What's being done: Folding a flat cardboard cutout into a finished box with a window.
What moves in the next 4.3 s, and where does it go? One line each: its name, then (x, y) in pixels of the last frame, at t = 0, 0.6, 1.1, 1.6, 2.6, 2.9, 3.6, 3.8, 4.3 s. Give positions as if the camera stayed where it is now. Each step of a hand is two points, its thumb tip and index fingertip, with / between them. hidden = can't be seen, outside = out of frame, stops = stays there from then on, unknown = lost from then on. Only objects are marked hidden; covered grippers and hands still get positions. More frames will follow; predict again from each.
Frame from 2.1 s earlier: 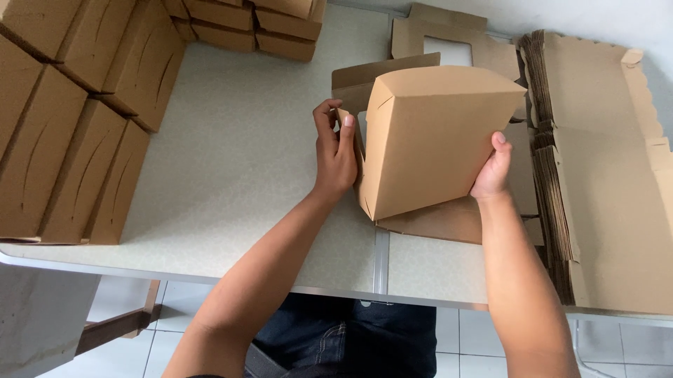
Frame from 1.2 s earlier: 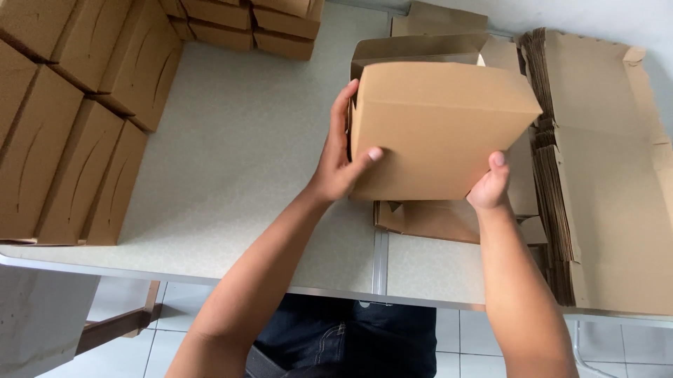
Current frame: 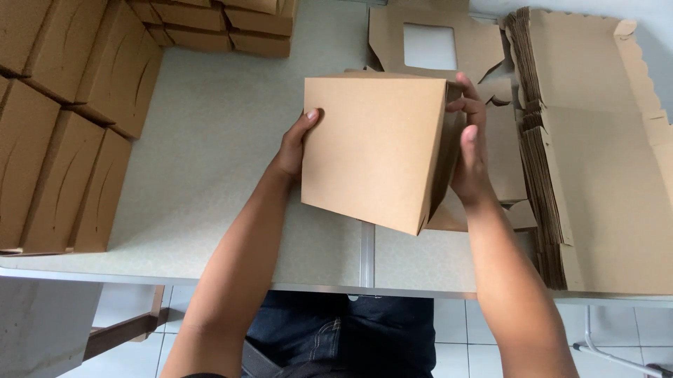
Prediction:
brown cardboard box with window: (376, 149) (371, 141) (371, 138) (375, 142) (379, 134) (408, 128) (412, 139) stops
left hand: (322, 111)/(326, 95) (312, 96)/(335, 96) (313, 97)/(338, 97) (325, 97)/(342, 104) (323, 111)/(328, 81) (347, 152)/(325, 71) (340, 173)/(327, 78) (341, 171)/(335, 81) (340, 163)/(340, 89)
right hand: (474, 130)/(449, 108) (455, 120)/(456, 127) (455, 117)/(454, 122) (459, 124)/(454, 123) (438, 140)/(444, 100) (456, 160)/(480, 111) (469, 174)/(528, 82) (467, 174)/(498, 103) (466, 169)/(489, 115)

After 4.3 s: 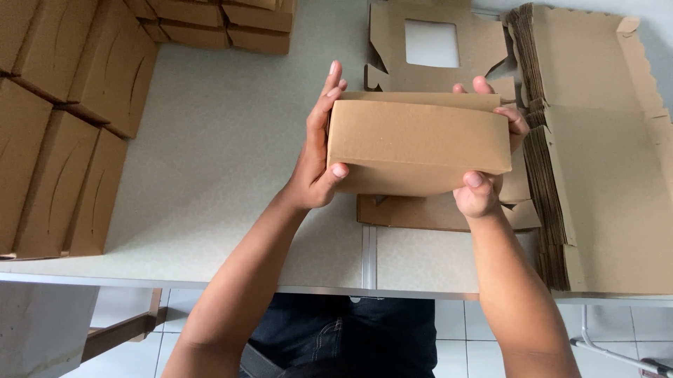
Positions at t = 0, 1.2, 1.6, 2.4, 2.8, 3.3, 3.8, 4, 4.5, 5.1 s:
brown cardboard box with window: (419, 142) (395, 148) (389, 143) (393, 139) (389, 146) (339, 134) (323, 139) (327, 137) (361, 99) (331, 88)
left hand: (343, 168)/(342, 90) (331, 160)/(316, 87) (331, 158)/(319, 92) (340, 137)/(337, 102) (332, 157)/(334, 120) (239, 129)/(281, 105) (230, 109)/(266, 92) (227, 105)/(270, 86) (260, 84)/(296, 66) (276, 91)/(260, 88)
right hand: (471, 173)/(495, 117) (444, 204)/(487, 136) (438, 186)/(482, 115) (455, 159)/(463, 131) (455, 178)/(456, 146) (388, 167)/(435, 105) (385, 183)/(414, 134) (386, 180)/(416, 133) (437, 139)/(432, 137) (387, 155)/(424, 103)

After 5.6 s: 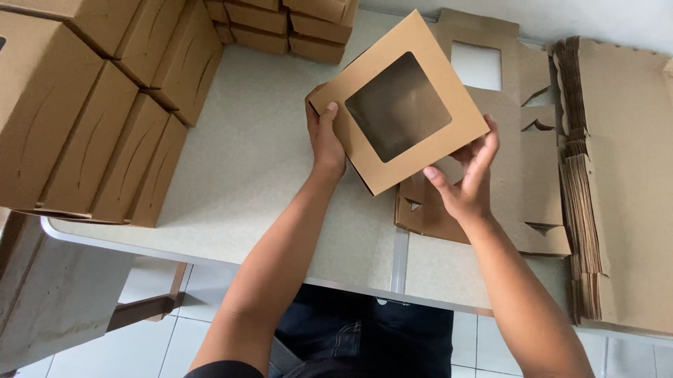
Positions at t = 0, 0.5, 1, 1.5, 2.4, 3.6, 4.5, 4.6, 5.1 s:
brown cardboard box with window: (399, 105) (413, 104) (336, 110) (250, 84) stops
brown cardboard cutout with window: (481, 132) (481, 132) (481, 132) (481, 132) (481, 132) (472, 135) (459, 104) (453, 105) (450, 111)
left hand: (334, 100)/(324, 87) (321, 113)/(330, 75) (377, 131)/(380, 114) (410, 143)/(408, 127) (402, 158)/(395, 143) (407, 154)/(410, 123) (394, 106)/(381, 81) (399, 103)/(385, 76) (422, 141)/(395, 82)
right hand: (424, 168)/(488, 116) (455, 145)/(495, 116) (391, 136)/(430, 95) (302, 125)/(316, 85) (395, 128)/(404, 102) (540, 154)/(552, 144) (533, 142)/(526, 141) (528, 140)/(511, 147) (488, 153)/(505, 116)

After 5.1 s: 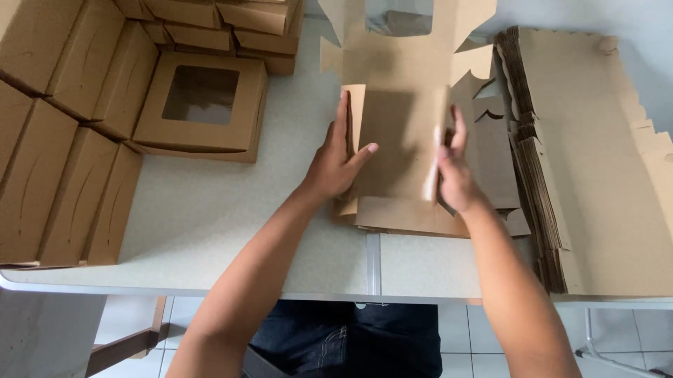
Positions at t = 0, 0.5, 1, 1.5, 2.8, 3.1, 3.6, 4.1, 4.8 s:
brown cardboard cutout with window: (402, 110) (397, 106) (394, 96) (392, 122) (395, 117) (404, 118) (413, 121) (415, 120) (409, 115)
left hand: (378, 142)/(344, 88) (356, 125)/(332, 85) (316, 110)/(314, 93) (357, 127)/(346, 95) (347, 133)/(334, 95) (347, 130)/(347, 89) (346, 145)/(357, 96) (346, 147)/(356, 98) (344, 137)/(348, 91)
right hand: (441, 148)/(454, 110) (418, 158)/(453, 112) (474, 130)/(462, 147) (423, 159)/(423, 165) (468, 124)/(446, 139) (466, 116)/(444, 99) (467, 146)/(493, 102) (473, 139)/(504, 102) (457, 144)/(488, 100)

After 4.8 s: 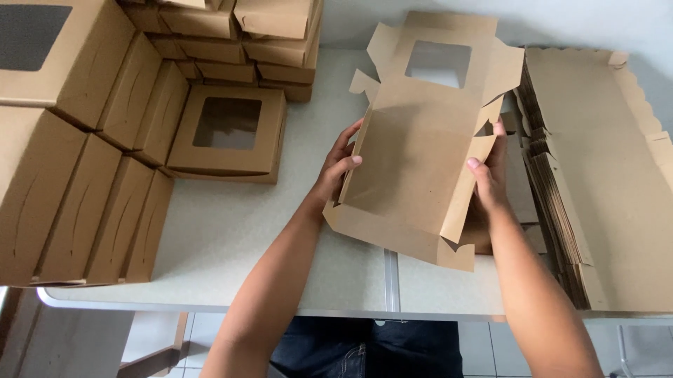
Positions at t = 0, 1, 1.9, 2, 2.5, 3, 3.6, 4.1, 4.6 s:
brown cardboard cutout with window: (421, 136) (407, 139) (416, 141) (416, 137) (421, 127) (411, 127) (417, 150) (423, 166) (424, 168)
left hand: (360, 159)/(362, 117) (361, 152)/(355, 115) (354, 143)/(349, 116) (347, 141)/(342, 115) (358, 145)/(357, 112) (370, 157)/(350, 114) (364, 164)/(353, 128) (347, 151)/(357, 153) (351, 152)/(364, 158)
right hand: (469, 162)/(497, 119) (461, 156)/(474, 118) (489, 157)/(513, 115) (496, 159)/(518, 115) (460, 184)/(480, 112) (429, 197)/(456, 128) (489, 157)/(518, 122) (477, 164)/(512, 118) (487, 162)/(495, 116)

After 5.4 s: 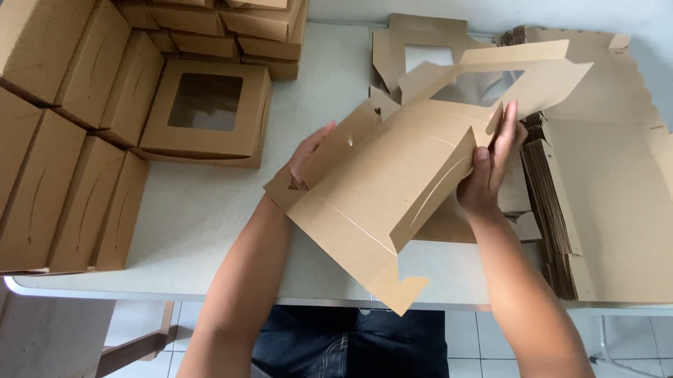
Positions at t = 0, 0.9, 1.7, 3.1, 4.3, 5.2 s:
brown cardboard cutout with window: (405, 163) (400, 132) (377, 127) (384, 108) (390, 105) (407, 99)
left hand: (335, 123)/(355, 140) (349, 137)/(340, 91) (354, 144)/(333, 105) (321, 112)/(316, 104) (332, 109)/(329, 105) (360, 135)/(349, 91)
right hand: (481, 148)/(517, 101) (477, 212)/(478, 123) (386, 231)/(403, 170) (425, 202)/(433, 156) (410, 175)/(440, 162) (441, 151)/(457, 131)

